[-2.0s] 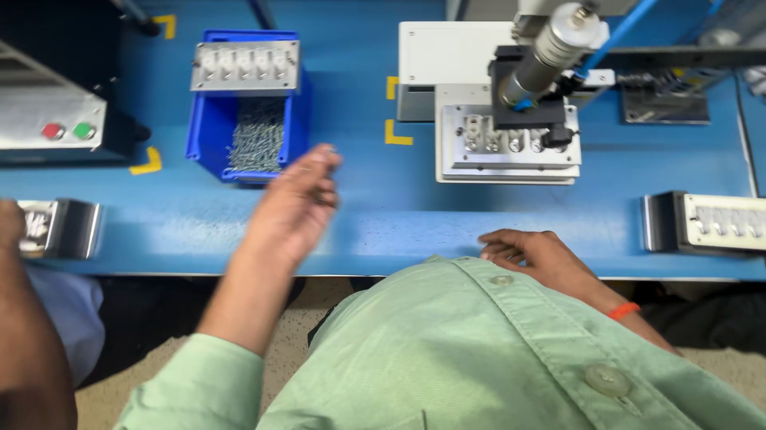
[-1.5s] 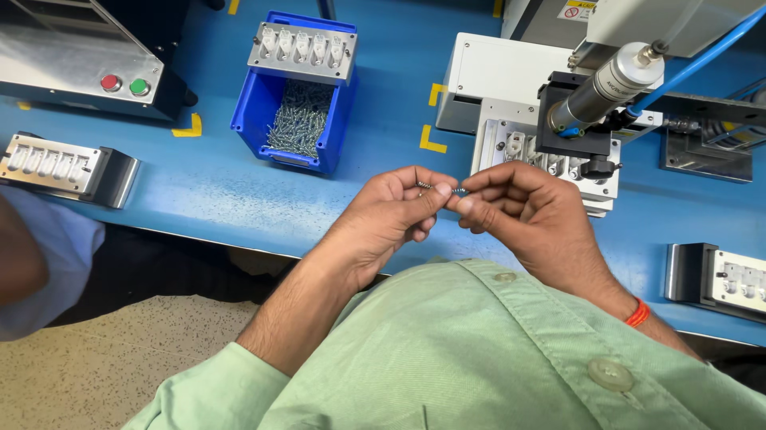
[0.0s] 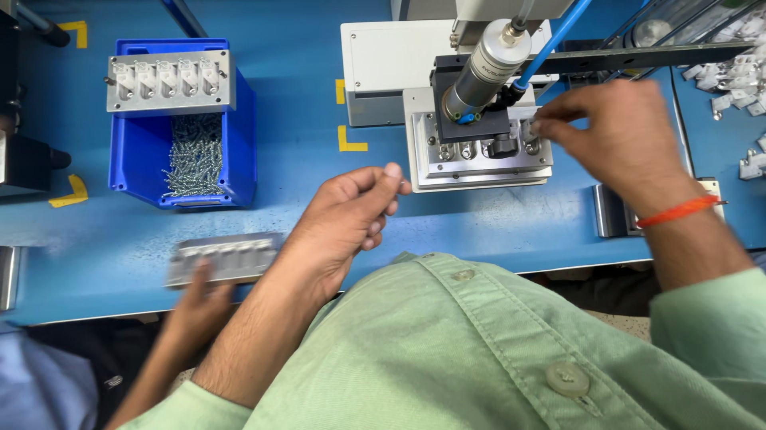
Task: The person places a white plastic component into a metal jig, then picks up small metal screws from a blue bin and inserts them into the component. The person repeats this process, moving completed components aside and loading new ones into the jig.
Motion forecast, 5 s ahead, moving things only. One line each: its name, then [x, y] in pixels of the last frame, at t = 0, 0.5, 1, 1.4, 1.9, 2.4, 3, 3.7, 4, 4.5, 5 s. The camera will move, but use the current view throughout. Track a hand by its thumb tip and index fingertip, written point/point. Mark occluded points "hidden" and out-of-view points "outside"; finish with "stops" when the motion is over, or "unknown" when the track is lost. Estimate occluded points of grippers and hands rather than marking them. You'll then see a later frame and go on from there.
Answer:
bunch of small metal screws: hidden hidden [446, 180] [322, 214] [317, 208] [370, 185] [322, 184] [341, 191] [357, 183] [320, 143] [324, 170]
left hand: [400, 168]/[411, 196] [490, 145]/[485, 185] [431, 169]/[437, 197] [333, 222]/[347, 200] [326, 204]/[349, 197] [373, 191]/[388, 178] [330, 184]/[343, 170] [345, 194]/[364, 179] [368, 194]/[374, 168] [328, 148]/[328, 118] [329, 175]/[342, 155]
right hand: [541, 120]/[546, 105] [496, 178]/[494, 157] [469, 190]/[466, 171] [458, 125]/[459, 112] [425, 138]/[424, 122] [377, 188]/[369, 164] [418, 134]/[420, 124] [408, 142]/[406, 124] [380, 184]/[377, 166] [394, 136]/[387, 141] [388, 132]/[387, 125]

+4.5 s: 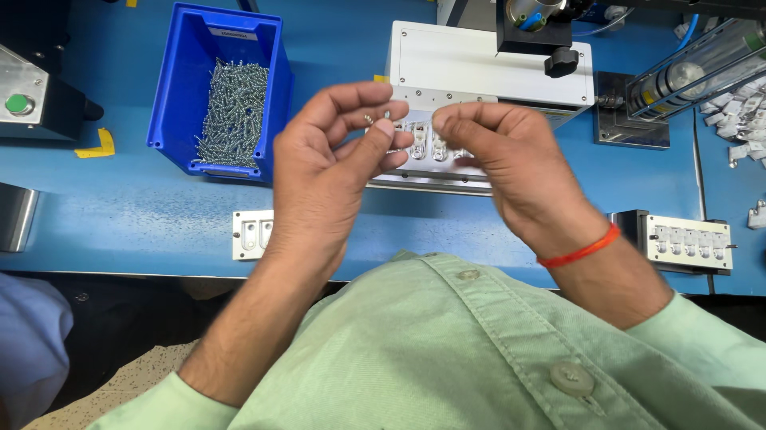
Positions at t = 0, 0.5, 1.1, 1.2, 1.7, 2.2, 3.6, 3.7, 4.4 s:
bunch of small metal screws: [377, 119] [368, 149] [385, 151] [388, 152] [393, 169] [395, 160] [372, 173] [373, 172] hidden
left hand: [386, 124]/[387, 96] [375, 153]/[387, 138] [392, 161]/[399, 144] [394, 162]/[397, 146] [400, 182]/[396, 169] [396, 167]/[404, 163] [372, 179]/[390, 175] [374, 177]/[393, 169] [352, 183]/[368, 173]
right hand: [444, 126]/[435, 130] [427, 126]/[427, 119] [418, 133]/[420, 118] [411, 131]/[409, 109] [405, 171]/[406, 162] [410, 168]/[406, 153] [448, 141]/[451, 132] [443, 134]/[448, 123] [400, 120]/[396, 114]

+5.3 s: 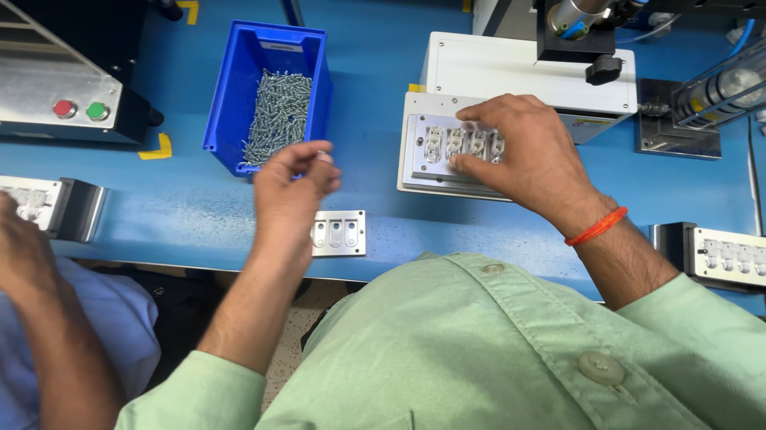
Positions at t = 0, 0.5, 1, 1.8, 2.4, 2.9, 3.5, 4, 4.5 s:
metal jig with white plastic components: [475, 145] [471, 147] [427, 119] [272, 89] stops
metal jig with white plastic components: [734, 257] [734, 257] [734, 257] [734, 257] [734, 257] [734, 257] [734, 257] [745, 240] [573, 152]
empty five-slot metal jig: [326, 234] [326, 234] [326, 234] [326, 234] [300, 231] [370, 229] [677, 186] [706, 187] [706, 187]
left hand: [329, 157]/[331, 146] [274, 116]/[270, 106] [259, 168]/[254, 162] [285, 252]/[275, 241] [295, 242]/[270, 222] [350, 240]/[337, 219] [410, 232]/[408, 221] [410, 227]/[408, 217] [392, 169]/[406, 180]
right hand: [455, 166]/[465, 121] [469, 191]/[470, 113] [437, 170]/[433, 85] [283, 121]/[288, 78] [305, 234]/[300, 221] [404, 255]/[373, 227] [691, 210]/[662, 178] [729, 283]/[724, 226] [537, 206]/[536, 124]

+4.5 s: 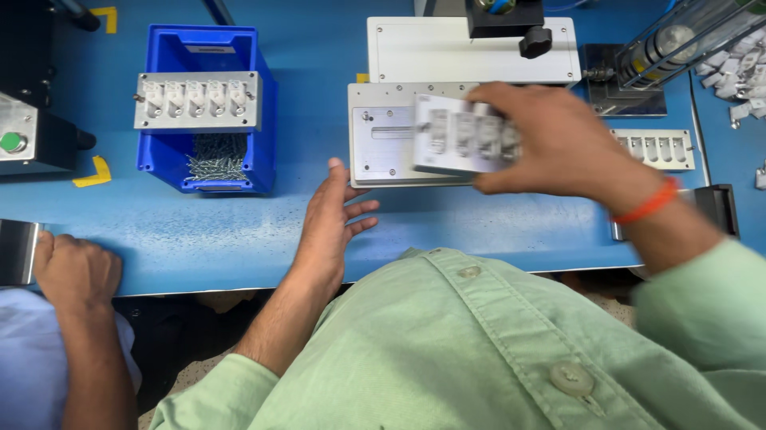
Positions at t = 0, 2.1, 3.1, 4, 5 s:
metal jig with white plastic components: [473, 135] [437, 138] stops
left hand: [333, 165]/[356, 173] [375, 180]/[348, 179] [231, 191]/[228, 179] [243, 168]/[235, 158] [245, 155]/[235, 146]

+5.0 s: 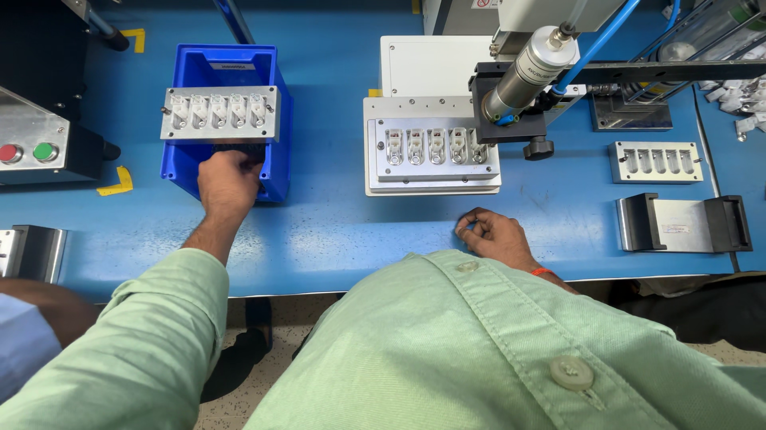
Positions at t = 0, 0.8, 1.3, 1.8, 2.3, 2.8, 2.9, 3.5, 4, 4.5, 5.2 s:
bunch of small metal screws: hidden [243, 157] [241, 158] [228, 157] [350, 210] [413, 193] [412, 188] [416, 171] [425, 178] [454, 171] [506, 167]
left hand: [262, 166]/[252, 158] [237, 156]/[247, 155] [239, 155]/[250, 160] [229, 156]/[238, 158] [348, 215]/[362, 219] [411, 200]/[423, 210] [412, 190]/[425, 201] [419, 177]/[430, 175] [427, 185]/[433, 182] [461, 181]/[463, 179] [518, 182]/[515, 167]
right hand: [460, 234]/[460, 230] [458, 234]/[459, 231] [458, 233]/[459, 231] [456, 234]/[458, 232] [440, 244]/[428, 236] [426, 202]/[422, 188] [431, 197]/[428, 183] [563, 126]/[564, 117] [555, 130]/[558, 122] [546, 130]/[552, 112] [539, 184]/[529, 168]

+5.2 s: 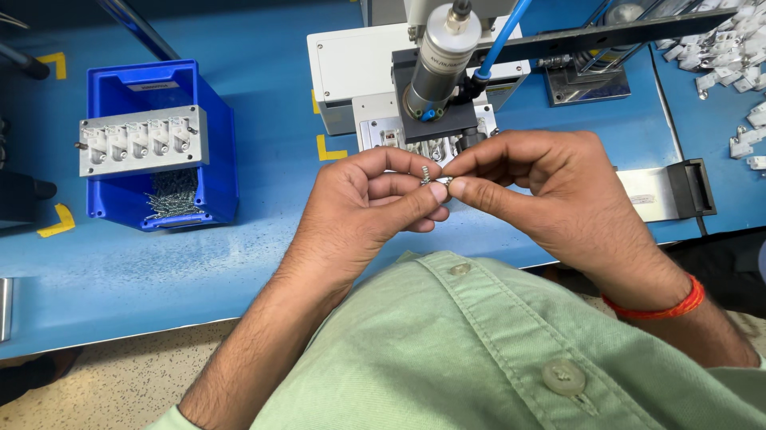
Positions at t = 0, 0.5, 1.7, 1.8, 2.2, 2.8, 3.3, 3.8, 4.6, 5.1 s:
bunch of small metal screws: [426, 174] [403, 165] [364, 182] [365, 182] [354, 184] [360, 199] [363, 209] [343, 198] [333, 194] [336, 193]
small metal screw: [444, 180] [486, 133] hidden hidden [415, 136] [361, 150] [372, 133] [388, 133] [386, 142] [387, 148]
left hand: [437, 189]/[438, 172] [416, 179]/[416, 168] [369, 194]/[375, 178] [370, 195]/[376, 178] [360, 198]/[367, 182] [348, 216]/[367, 167] [354, 216]/[365, 173] [345, 212]/[348, 197] [339, 207]/[338, 193] [342, 207]/[340, 194]
right hand: [459, 190]/[450, 172] [497, 146]/[492, 129] [482, 125]/[481, 109] [478, 129]/[479, 109] [420, 140]/[421, 132] [363, 151]/[364, 140] [383, 132]/[377, 120] [391, 138]/[393, 125] [394, 150]/[391, 136] [396, 153]/[396, 140]

